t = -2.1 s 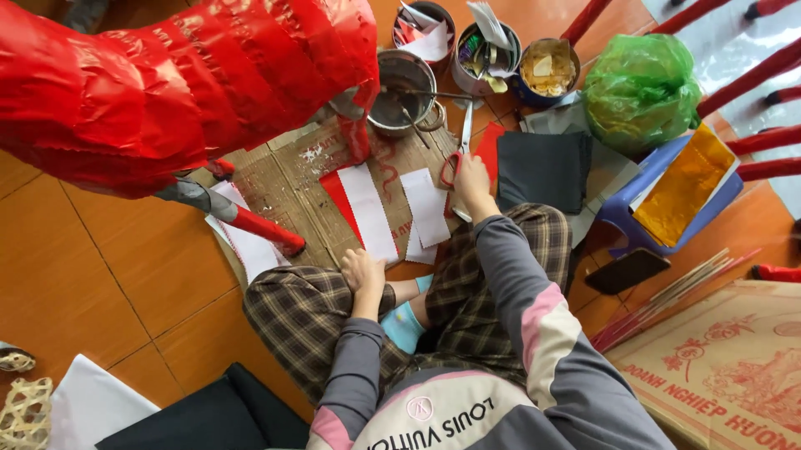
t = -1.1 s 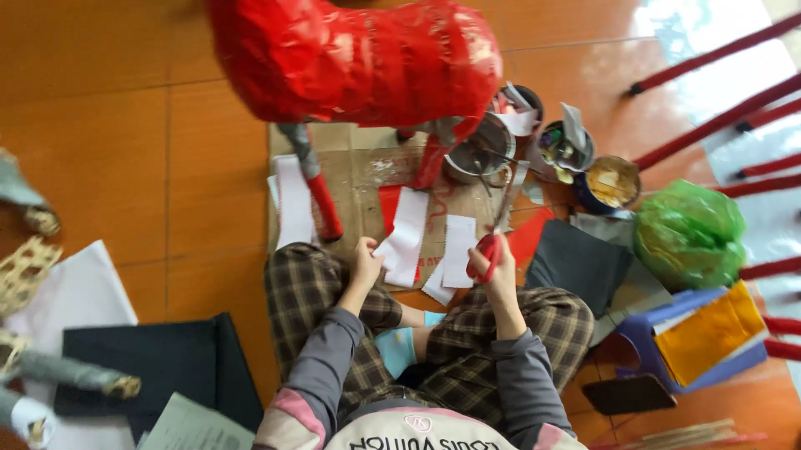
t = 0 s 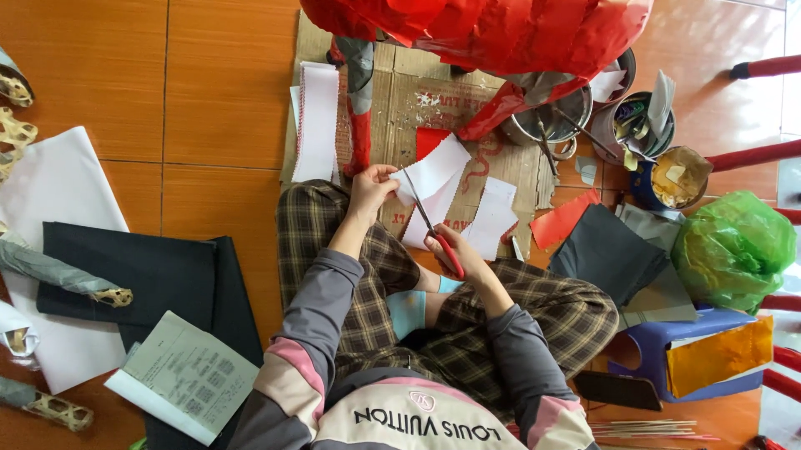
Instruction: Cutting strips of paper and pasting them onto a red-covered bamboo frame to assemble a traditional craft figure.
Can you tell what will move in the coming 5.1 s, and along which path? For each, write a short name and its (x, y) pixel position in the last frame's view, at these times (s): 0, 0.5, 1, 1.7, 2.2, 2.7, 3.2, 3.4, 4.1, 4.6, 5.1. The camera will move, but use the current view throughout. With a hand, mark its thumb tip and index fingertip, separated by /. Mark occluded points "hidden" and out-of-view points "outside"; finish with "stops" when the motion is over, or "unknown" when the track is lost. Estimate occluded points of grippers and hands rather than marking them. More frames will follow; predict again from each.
red-handled scissors: (433, 233) (473, 250) (556, 218) stops
long white-backed paper strip: (434, 169) (450, 172) stops
small paper piece: hidden (402, 187) (413, 199) (416, 191) (421, 183) (433, 181) (435, 179) (436, 174) (442, 187) stops
thin wooden glue stick: (547, 149) (547, 149) (547, 149) (528, 139) (540, 170) (460, 221) (462, 217) (460, 224) (469, 210) (476, 210) (477, 209)
left hand: (398, 185)/(395, 169) (399, 183)/(394, 169) (413, 205)/(413, 206) (411, 177)/(416, 176) (417, 181)/(418, 167) (428, 189)/(429, 166) (425, 191)/(435, 165) (429, 185)/(434, 158) (435, 195)/(443, 171) (434, 192)/(440, 172) (433, 188)/(439, 168)
right hand: (428, 241)/(429, 242) (452, 237)/(453, 226) (567, 159)/(568, 152) (523, 164)/(529, 153) (564, 161)/(553, 157) (478, 262)/(474, 243) (484, 260)/(476, 239) (486, 270)/(480, 249) (493, 257)/(486, 234) stops

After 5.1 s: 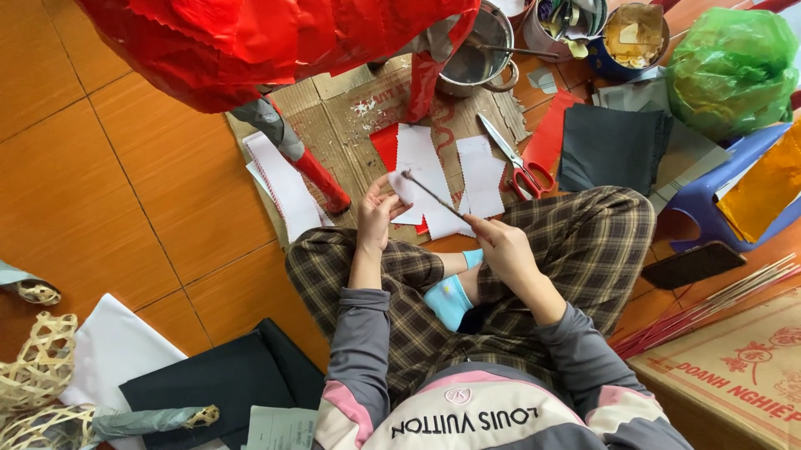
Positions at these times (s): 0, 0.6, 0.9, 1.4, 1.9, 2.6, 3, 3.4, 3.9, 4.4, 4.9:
small paper piece: (403, 186) (385, 182) (385, 180) (391, 175) hidden hidden hidden hidden hidden hidden hidden
thin wooden glue stick: (437, 198) (443, 207) (452, 191) (468, 135) (485, 74) stops
left hand: (395, 196)/(391, 175) (376, 189)/(371, 170) (374, 188)/(371, 169) (371, 184)/(377, 166) (312, 166)/(303, 157) (272, 82)/(177, 92) (268, 92)/(186, 101) (263, 92)/(183, 103) (265, 91)/(182, 104) (277, 93)/(183, 96) (268, 99)/(180, 94)
right hand: (479, 234)/(464, 214) (478, 243)/(465, 225) (489, 222)/(475, 205) (432, 140)/(425, 126) (323, 112)/(321, 111) (252, 72)/(269, 64) (250, 75)/(271, 63) (254, 75)/(270, 56) (259, 99)/(239, 93) (270, 94)/(251, 88) (325, 110)/(304, 107)

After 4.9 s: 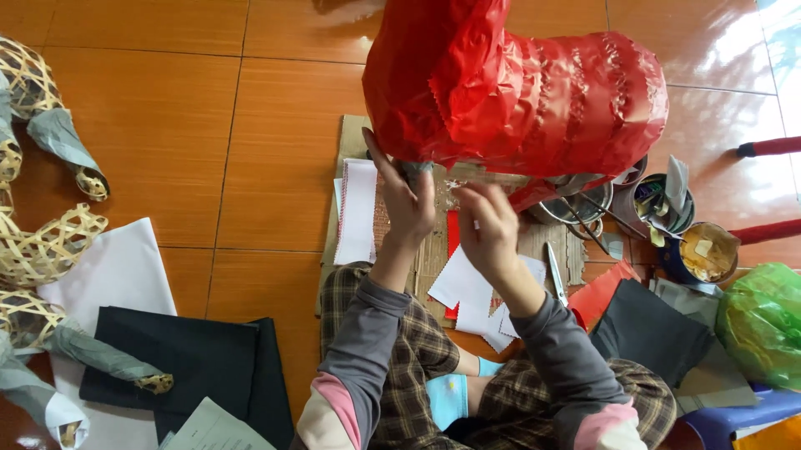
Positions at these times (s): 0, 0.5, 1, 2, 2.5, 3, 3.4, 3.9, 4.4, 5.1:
notched red-and-white paper strip: (531, 271) (531, 271) (531, 271) (531, 271) (531, 271) (531, 271) (531, 271) (531, 271) (560, 316) (556, 273)
left hand: (423, 165)/(363, 129) (422, 163)/(368, 121) (421, 158)/(369, 119) (418, 157)/(370, 121) (370, 226)/(350, 207) (370, 239)/(359, 223) (386, 247)/(375, 229) (405, 249)/(390, 237) (408, 247)/(394, 238) (439, 276)/(443, 274)
right hand: (465, 196)/(452, 187) (456, 177)/(446, 173) (458, 186)/(452, 176) (459, 183)/(438, 172) (430, 193)/(431, 163) (381, 156)/(408, 143) (423, 209)/(448, 165) (528, 301)/(539, 305) (536, 295)/(542, 288) (525, 181)/(528, 183)

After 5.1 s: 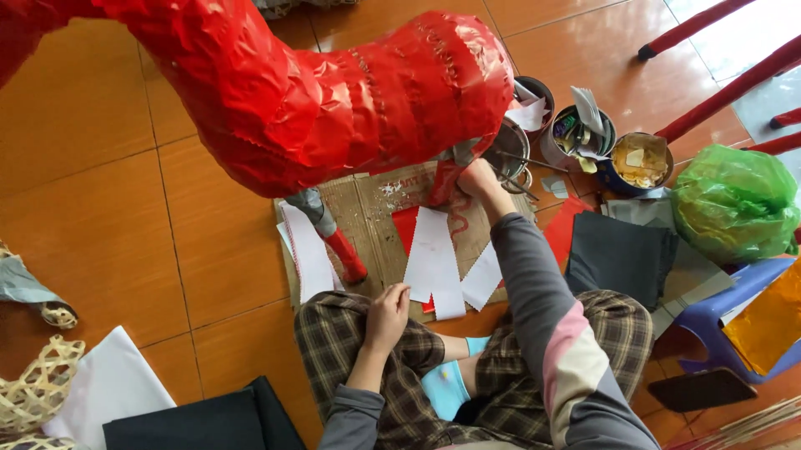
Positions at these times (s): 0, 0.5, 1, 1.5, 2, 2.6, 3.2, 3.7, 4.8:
notched red-and-white paper strip: (483, 269) (461, 243) (454, 271) (444, 273) (432, 272) (429, 278) (432, 300) (386, 313) (309, 275)
thin wooden glue stick: (518, 186) (518, 186) (508, 199) (499, 211) (514, 237) (488, 295) (553, 195) (493, 228) (493, 228)
left hand: (407, 291)/(411, 288) (452, 273)/(449, 258) (439, 272)/(434, 276) (424, 266)/(422, 264) (412, 263)/(422, 259) (420, 267)/(427, 263) (424, 268)/(429, 266) (396, 286)/(407, 295) (357, 244)/(324, 231)
right hand: (459, 171)/(463, 171) (468, 225)/(466, 214) (515, 195)/(513, 193) (509, 238)/(506, 226) (528, 268)/(526, 261) (523, 329)/(512, 312) (562, 216)/(559, 201) (412, 290)/(398, 260) (345, 228)/(345, 221)

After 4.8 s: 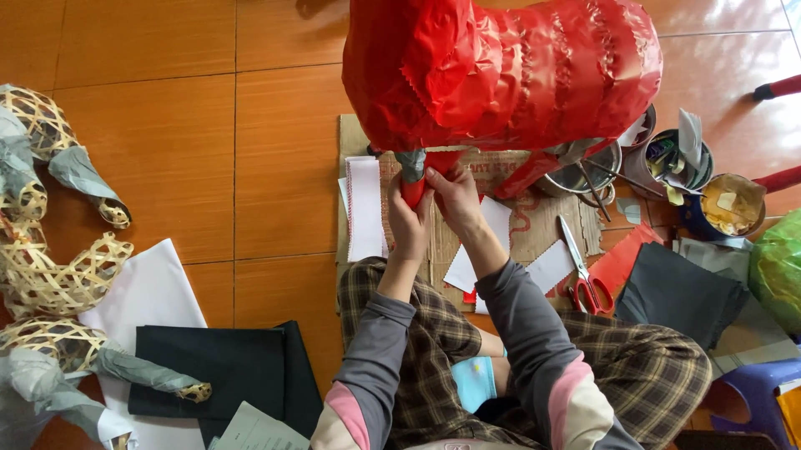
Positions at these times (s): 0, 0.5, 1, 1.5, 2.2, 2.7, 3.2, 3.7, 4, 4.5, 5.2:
notched red-and-white paper strip: (428, 172) (424, 191) (422, 182) (385, 184) (424, 178) (447, 165) (439, 193) (443, 168) (444, 160) (425, 179) (419, 169)
left hand: (428, 189)/(400, 168) (436, 186)/(410, 174) (423, 181)/(419, 178) (391, 197)/(371, 180) (422, 183)/(404, 167) (441, 180)/(427, 178) (431, 180)/(423, 175) (446, 188)/(426, 170) (426, 179)/(428, 172) (428, 179)/(425, 174) (416, 178)/(409, 155)
right hand: (423, 169)/(425, 162) (449, 166)/(434, 193) (405, 189)/(422, 150) (412, 186)/(417, 155) (425, 186)/(425, 187) (465, 158)/(456, 167) (433, 205)/(441, 202) (425, 171)/(455, 161) (425, 170)/(460, 153) (428, 178)/(435, 174) (418, 171)/(418, 160)

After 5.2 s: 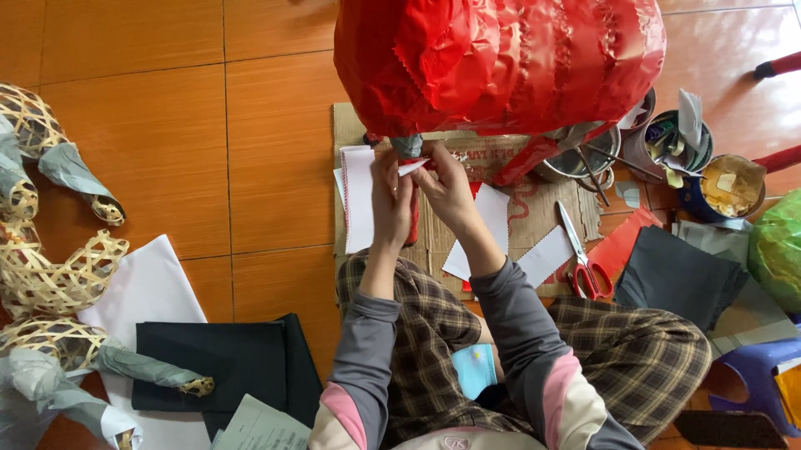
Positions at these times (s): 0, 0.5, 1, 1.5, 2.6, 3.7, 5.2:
red paper horse figure: (497, 66) (497, 66) (497, 66) (497, 66) (497, 66) (497, 66) (503, 24)
notched red-and-white paper strip: (412, 166) (414, 164) (416, 169) (416, 169) (417, 170) (408, 169) (418, 147)
left hand: (408, 175)/(401, 151) (414, 160)/(410, 140) (413, 157)/(416, 145) (414, 158)/(415, 149) (412, 163)/(418, 144) (436, 178)/(432, 177) (430, 209)/(414, 199)
right hand: (410, 168)/(410, 157) (409, 169)/(408, 156) (435, 154)/(423, 163) (413, 149)/(413, 129) (401, 180)/(413, 157) (394, 218)/(396, 207) (512, 153)/(526, 141)

